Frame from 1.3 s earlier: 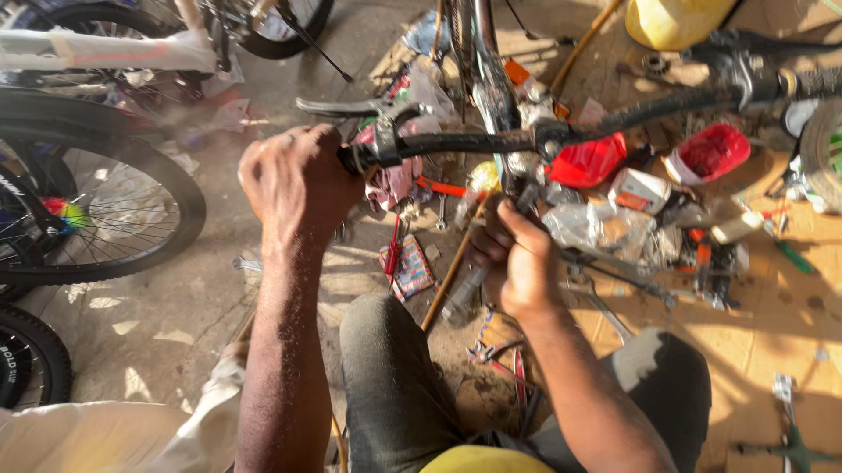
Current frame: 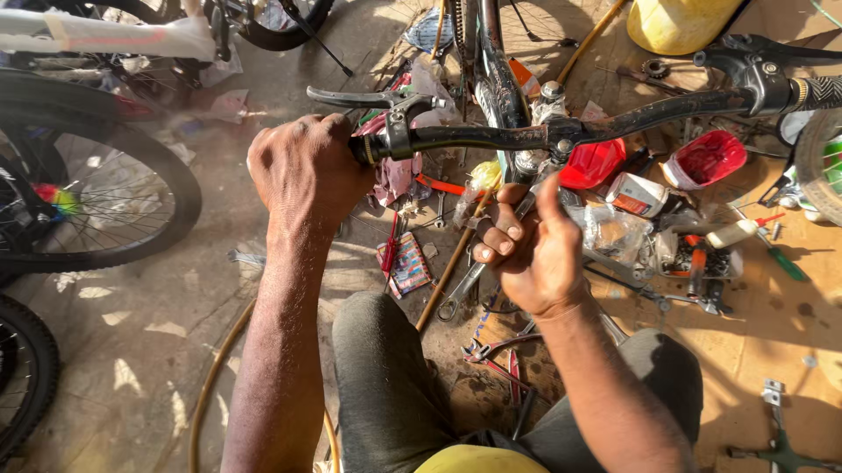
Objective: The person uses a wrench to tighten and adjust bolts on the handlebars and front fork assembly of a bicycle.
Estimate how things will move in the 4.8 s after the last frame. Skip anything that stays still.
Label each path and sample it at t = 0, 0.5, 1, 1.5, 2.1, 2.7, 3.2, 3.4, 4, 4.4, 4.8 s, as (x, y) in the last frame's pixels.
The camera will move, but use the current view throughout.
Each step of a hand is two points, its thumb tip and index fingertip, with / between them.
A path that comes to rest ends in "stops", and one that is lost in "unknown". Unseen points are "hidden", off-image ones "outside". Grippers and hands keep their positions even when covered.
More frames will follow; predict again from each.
silver combination wrench: (500, 239) (457, 165) (468, 176) (475, 202) (474, 199) (544, 246) (490, 206) (470, 199) (463, 193) (486, 230) (480, 246)
left hand: (361, 143)/(344, 140) (365, 150)/(340, 145) (359, 146)/(343, 142) (360, 140)/(341, 142) (357, 144)/(342, 139) (363, 143)/(341, 136) (358, 140)/(341, 138) (356, 141)/(339, 138) (351, 138)/(335, 133) (351, 142)/(336, 133) (356, 150)/(342, 106)
right hand: (561, 182)/(510, 201) (492, 143)/(488, 152) (490, 146)/(497, 148) (503, 173)/(507, 151) (472, 193)/(477, 167) (546, 243)/(512, 251) (480, 185)/(464, 194) (471, 176)/(454, 174) (520, 178)/(455, 182) (536, 185)/(473, 215) (493, 239)/(456, 252)

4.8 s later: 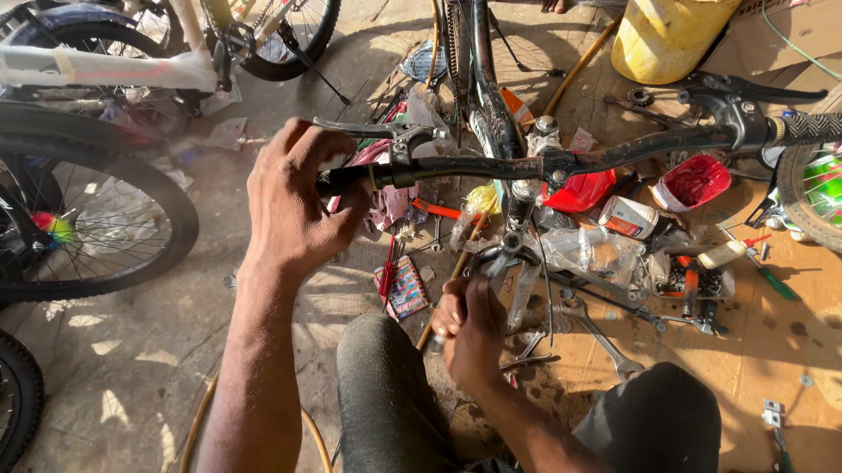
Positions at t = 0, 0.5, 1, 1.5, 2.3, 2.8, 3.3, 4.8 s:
silver combination wrench: (482, 279) (536, 108) (550, 99) (541, 106) hidden hidden (457, 145) hidden
black bicycle handlebar and fork assembly: (555, 167) (565, 169) (554, 180) (546, 173) (559, 171) (581, 183) (584, 182) (502, 174)
left hand: (367, 186)/(356, 146) (463, 148)/(428, 150) (461, 131)/(448, 111) (409, 154)/(418, 116) unknown
right hand: (494, 272)/(458, 284) (531, 123)/(566, 139) (538, 123)/(570, 140) (536, 130)/(568, 135) (524, 154)/(535, 151) (510, 185)/(521, 173) (489, 194)/(514, 148) (499, 414)/(502, 412)

